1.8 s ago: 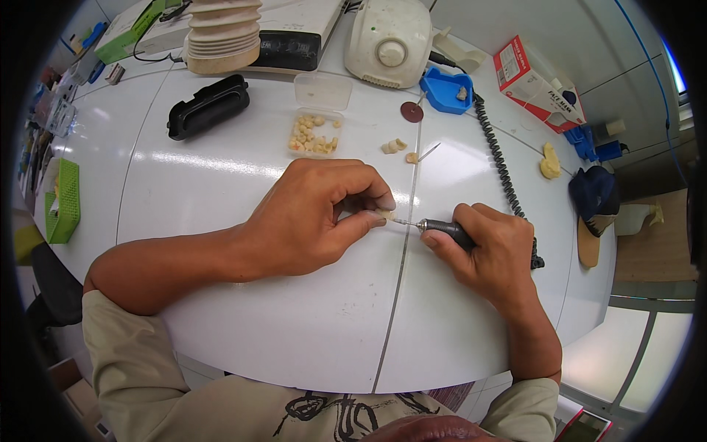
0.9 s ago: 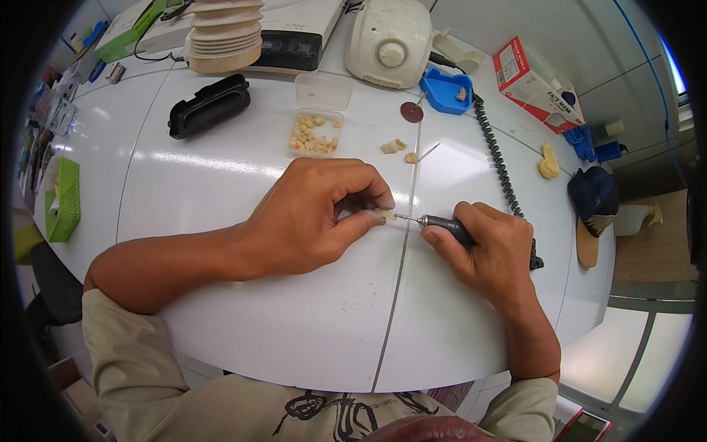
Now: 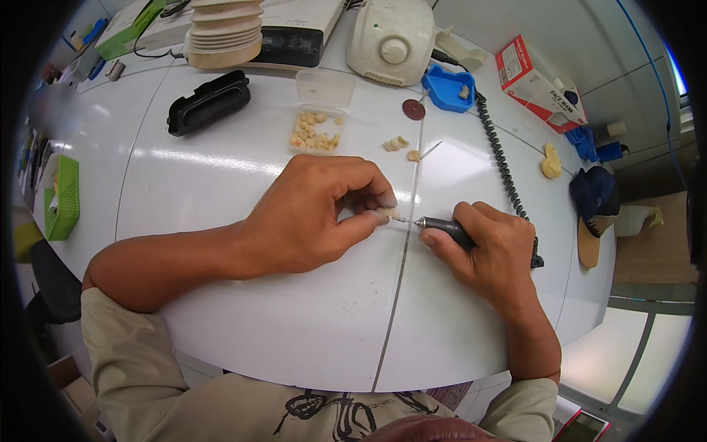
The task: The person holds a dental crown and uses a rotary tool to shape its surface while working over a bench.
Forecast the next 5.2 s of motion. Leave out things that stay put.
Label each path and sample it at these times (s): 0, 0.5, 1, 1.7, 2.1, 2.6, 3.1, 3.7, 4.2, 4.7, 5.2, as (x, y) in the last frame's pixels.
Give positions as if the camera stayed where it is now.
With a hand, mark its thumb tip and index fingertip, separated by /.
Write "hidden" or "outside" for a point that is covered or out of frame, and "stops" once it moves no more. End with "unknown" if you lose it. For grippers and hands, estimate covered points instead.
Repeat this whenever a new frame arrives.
small ivory dental crown: (389, 212) (389, 213) (389, 213) (388, 213) (389, 214) (388, 213) (388, 215) (387, 213) (387, 213) (382, 219) (380, 228)
black rotary tool handpiece: (455, 225) (455, 225) (455, 226) (455, 227) (455, 228) (455, 228) (454, 225) (455, 224) (455, 227) (449, 230) (443, 238)
left hand: (379, 220)/(381, 204) (379, 223)/(380, 206) (378, 221)/(381, 205) (377, 222)/(380, 206) (375, 221)/(379, 206) (378, 221)/(380, 205) (383, 225)/(376, 212) (385, 224)/(375, 210) (380, 223)/(375, 206) (375, 226)/(373, 210) (373, 234)/(372, 220)

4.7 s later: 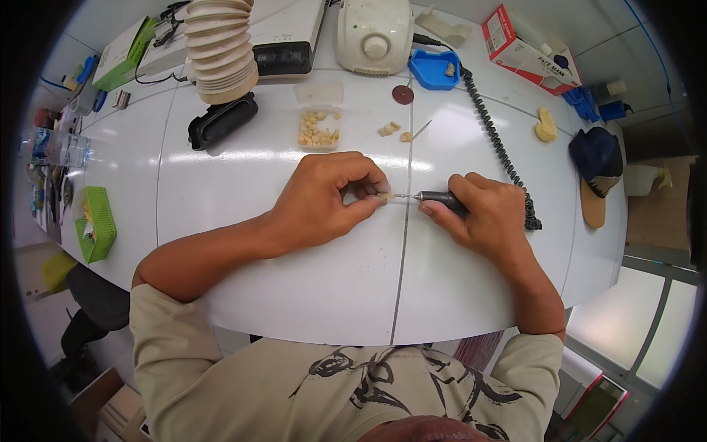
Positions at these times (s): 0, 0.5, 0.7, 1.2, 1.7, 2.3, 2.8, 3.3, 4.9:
small ivory dental crown: (384, 196) (384, 203) (382, 201) (383, 203) (383, 202) (383, 202) (383, 203) hidden (388, 230)
black rotary tool handpiece: (447, 199) (443, 207) (442, 203) (442, 203) (442, 204) (442, 203) (442, 204) (442, 204) (440, 221)
right hand: (422, 210)/(462, 202) (419, 218)/(461, 210) (418, 216)/(461, 208) (418, 215)/(461, 207) (418, 215)/(461, 208) (418, 216)/(462, 209) (419, 217)/(461, 208) (417, 219)/(461, 209) (416, 242)/(457, 217)

